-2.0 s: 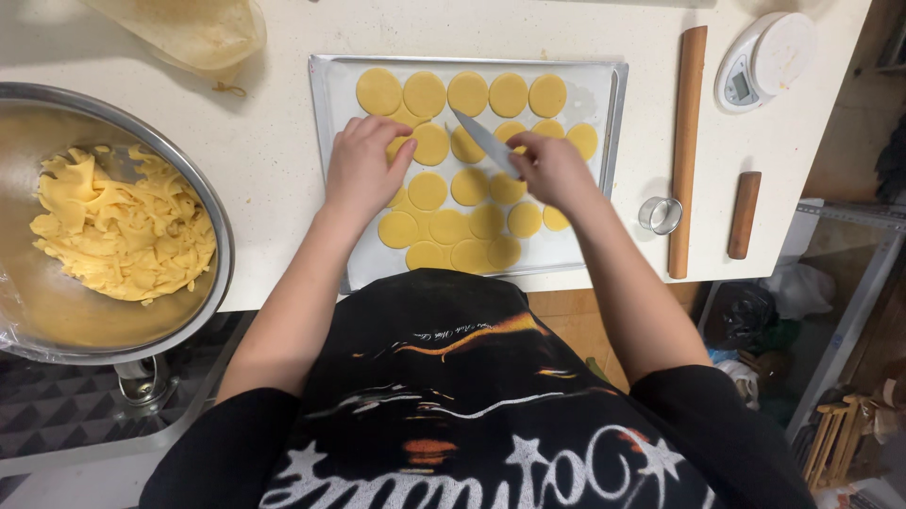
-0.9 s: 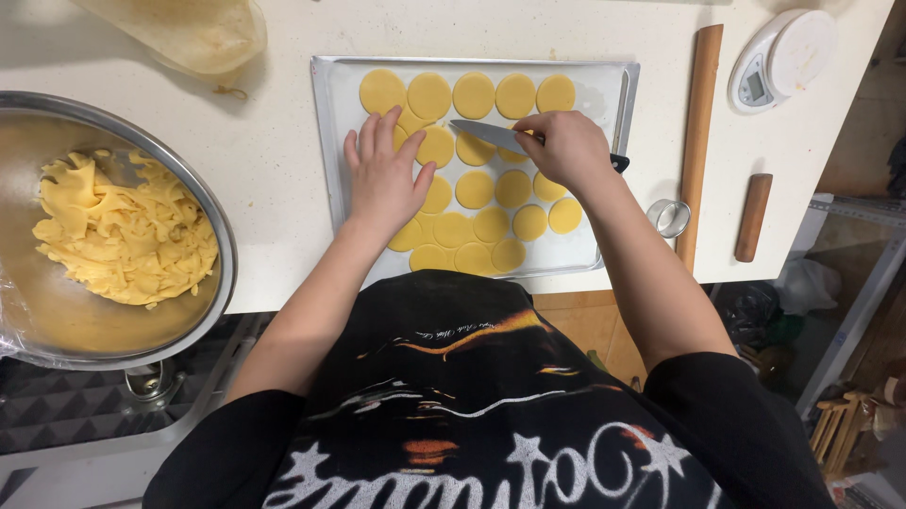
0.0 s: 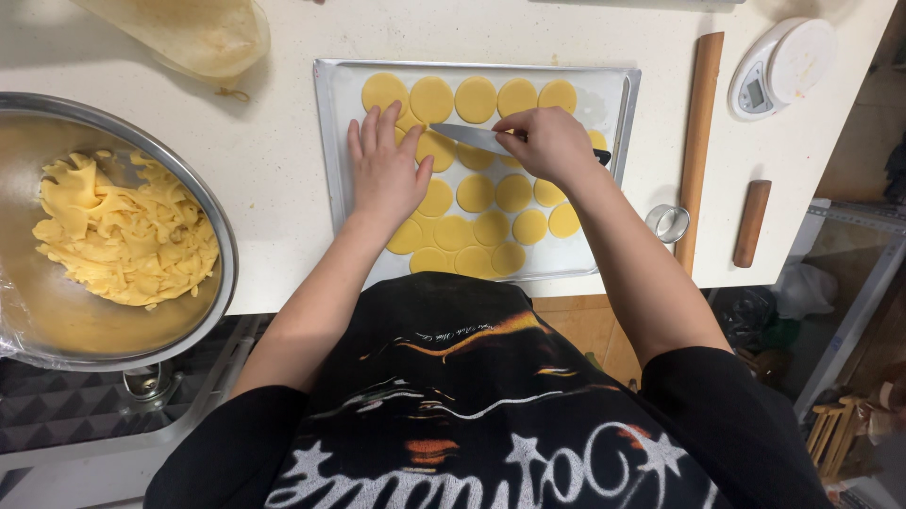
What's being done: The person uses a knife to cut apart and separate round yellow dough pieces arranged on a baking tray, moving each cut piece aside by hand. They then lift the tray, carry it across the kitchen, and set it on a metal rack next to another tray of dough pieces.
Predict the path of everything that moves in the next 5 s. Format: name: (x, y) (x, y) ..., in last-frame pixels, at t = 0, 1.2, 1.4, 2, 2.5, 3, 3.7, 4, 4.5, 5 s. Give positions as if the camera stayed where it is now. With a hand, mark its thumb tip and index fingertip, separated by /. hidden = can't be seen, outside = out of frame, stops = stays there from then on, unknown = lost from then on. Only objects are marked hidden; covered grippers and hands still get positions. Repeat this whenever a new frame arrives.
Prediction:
black-handled kitchen knife: (501, 141) (505, 144) (499, 142) (487, 139) (467, 134) (338, 172) (494, 134) (459, 177) (446, 195) (443, 192)
small yellow dough scrap: (411, 123) (414, 127) (415, 128) (397, 115) (378, 121) hidden hidden hidden hidden hidden
left hand: (429, 162)/(418, 129) (416, 126)/(411, 127) (404, 131)/(399, 130) (408, 127)/(405, 125) (375, 117)/(372, 109) (150, 218)/(133, 218) (368, 164)/(362, 154) (383, 160)/(380, 149) (372, 168)/(372, 157) (372, 167)/(370, 157)
right hand: (504, 137)/(501, 133) (504, 138)/(502, 136) (499, 137)/(495, 136) (482, 133)/(478, 131) (465, 128)/(458, 121) (344, 167)/(330, 157) (487, 130)/(490, 124) (460, 174)/(458, 165) (443, 189)/(433, 156) (439, 182)/(430, 148)

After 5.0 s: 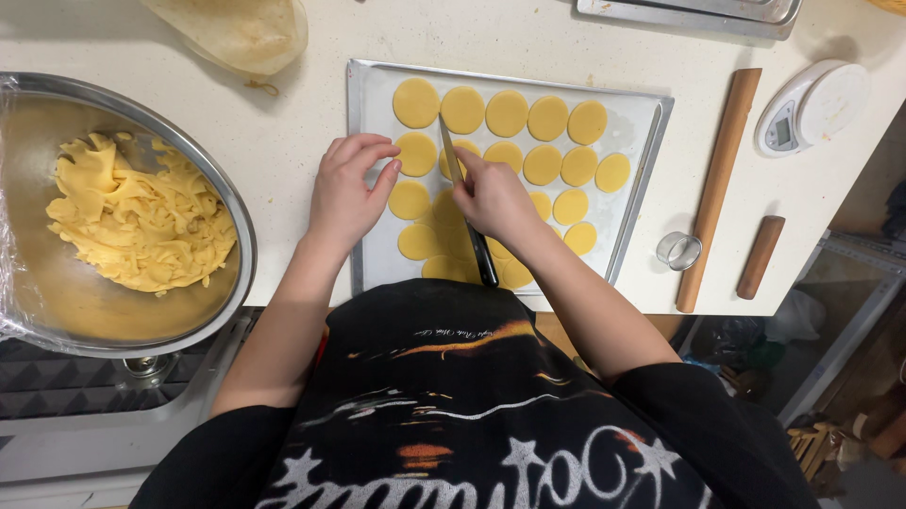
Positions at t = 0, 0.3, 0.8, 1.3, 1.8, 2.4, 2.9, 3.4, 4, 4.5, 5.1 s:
black-handled kitchen knife: (463, 195) (462, 192) (462, 173) (468, 199) (466, 192) (463, 171) (468, 191) (464, 178) (483, 188) (507, 200) (568, 204)
left hand: (396, 165)/(395, 155) (393, 164)/(394, 153) (396, 162)/(395, 152) (409, 149)/(408, 138) (410, 155)/(409, 145) (418, 146)/(417, 135) (421, 146)/(420, 136) (417, 148)/(416, 139) (435, 91)/(430, 93) (416, 74)/(408, 74) (157, 210)/(152, 202)
right hand: (460, 185)/(455, 150) (459, 183)/(455, 146) (459, 163)/(457, 125) (464, 193)/(457, 154) (460, 183)/(456, 146) (460, 164)/(458, 124) (463, 183)/(458, 146) (462, 168)/(457, 131) (483, 183)/(478, 142) (509, 192)/(510, 156) (568, 201)/(565, 187)

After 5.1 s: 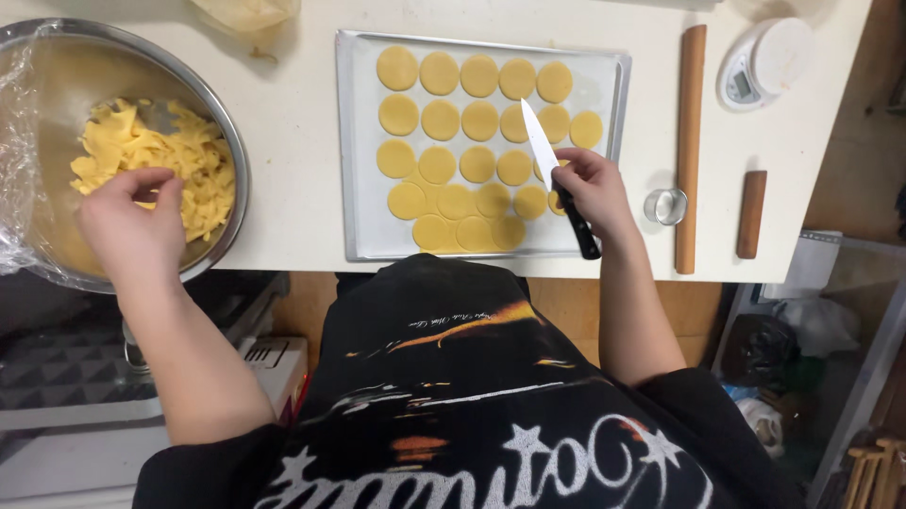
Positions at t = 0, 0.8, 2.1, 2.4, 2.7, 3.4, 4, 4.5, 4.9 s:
black-handled kitchen knife: (556, 177) (573, 239) (584, 233) (580, 233) (577, 236) (567, 251) (569, 250) (560, 249) (555, 251)
left hand: (172, 190)/(168, 182) (332, 193)/(333, 182) (497, 230)/(502, 201) (499, 230)/(504, 204) (498, 223)/(502, 197) (420, 249)/(415, 232) (442, 251)/(438, 235) stops
right hand: (555, 172)/(552, 162) (573, 241)/(573, 236) (587, 232)/(586, 230) (582, 232)/(581, 230) (579, 234)/(578, 232) (565, 252)/(569, 248) (566, 249)/(570, 248) (558, 251)/(562, 249) (550, 253)/(553, 252)

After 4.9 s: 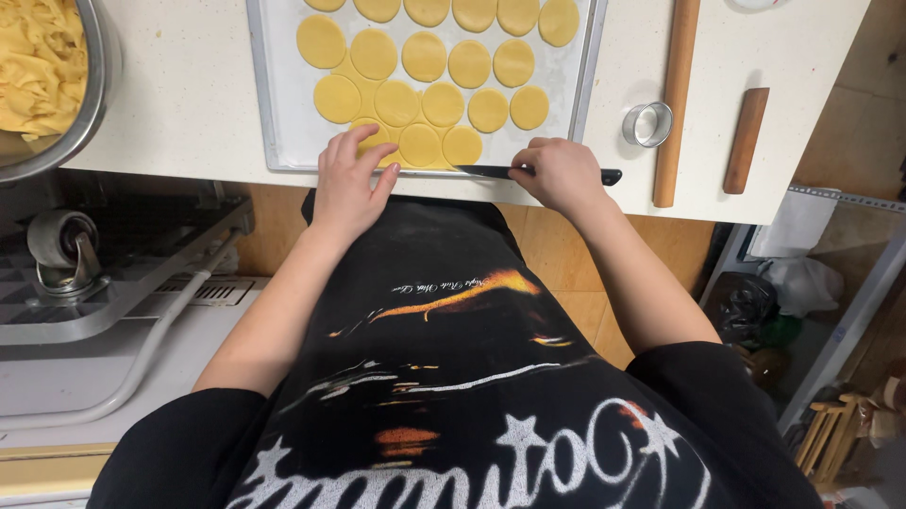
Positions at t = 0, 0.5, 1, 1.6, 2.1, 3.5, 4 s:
black-handled kitchen knife: (521, 173) (505, 191) (502, 191) (515, 188) (499, 152) (534, 110) (530, 109)
thin yellow dough scrap: (442, 165) (439, 167) (426, 147) (411, 122) (205, 75) hidden hidden
left hand: (395, 169)/(392, 150) (420, 179)/(419, 159) (428, 165)/(422, 165) (423, 122)/(421, 116) (202, 82)/(209, 71) (348, 164)/(329, 133) (350, 160)/(334, 129)
right hand: (515, 174)/(520, 174) (498, 190)/(507, 186) (494, 189)/(503, 187) (507, 186)/(514, 185) (502, 153)/(507, 149) (524, 113)/(528, 109) (520, 114)/(525, 108)

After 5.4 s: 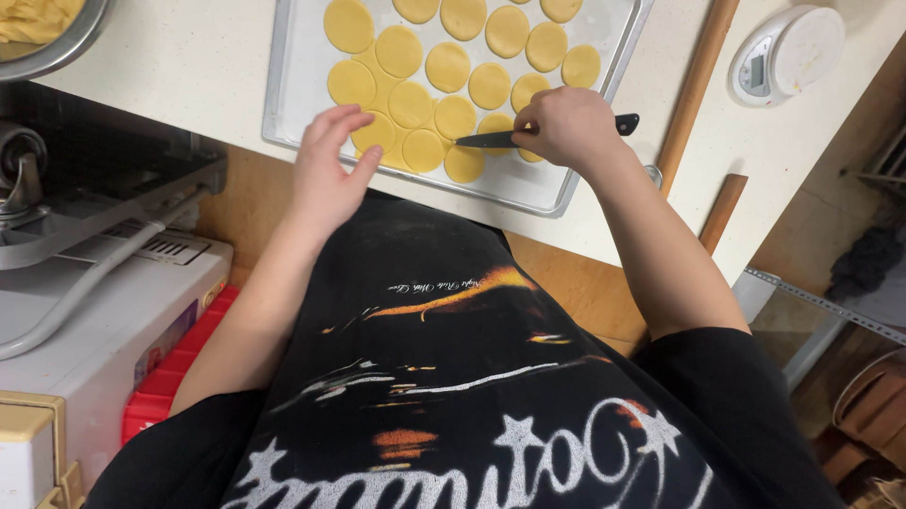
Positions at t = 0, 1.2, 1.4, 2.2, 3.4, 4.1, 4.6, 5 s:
black-handled kitchen knife: (532, 136) (512, 139) (508, 134) (506, 142) outside (559, 193) (520, 230) (500, 260)
thin yellow dough scrap: (443, 139) (425, 138) (417, 130) (419, 109) hidden hidden hidden hidden
left hand: (377, 152)/(369, 121) (427, 152)/(419, 135) (417, 136)/(410, 128) (428, 111)/(419, 104) outside (350, 83)/(342, 64) (420, 170)/(418, 156) (409, 165)/(412, 150)
right hand: (523, 139)/(528, 136) (504, 140)/(507, 134) (501, 134)/(505, 129) (500, 142)/(505, 136) outside (561, 191)/(565, 193) (517, 226)/(517, 195) (497, 258)/(501, 218)

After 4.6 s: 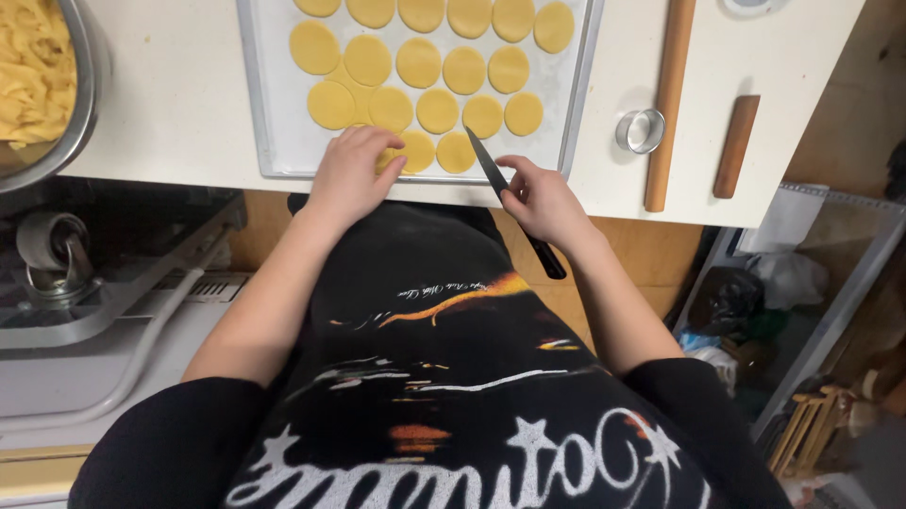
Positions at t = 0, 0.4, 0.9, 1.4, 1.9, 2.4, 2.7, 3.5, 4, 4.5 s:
black-handled kitchen knife: (510, 198) (497, 231) (471, 235) (463, 234) (463, 235) (461, 233) (461, 224) (485, 199) (518, 196) (525, 189)
left hand: (401, 163)/(397, 149) (389, 161)/(389, 145) (393, 151)/(399, 144) (388, 145)/(395, 140) (378, 141)/(387, 136) (379, 141)/(386, 136) (385, 143)/(392, 137) (248, 61)/(240, 56) (101, 68)/(102, 72) (323, 151)/(322, 158)
right hand: (506, 195)/(500, 165) (494, 230)/(489, 191) (467, 235)/(463, 197) (459, 230)/(455, 195) (458, 231)/(456, 193) (457, 229)/(456, 191) (457, 218)/(457, 179) (479, 203)/(472, 161) (518, 197)/(516, 190) (516, 192)/(517, 188)

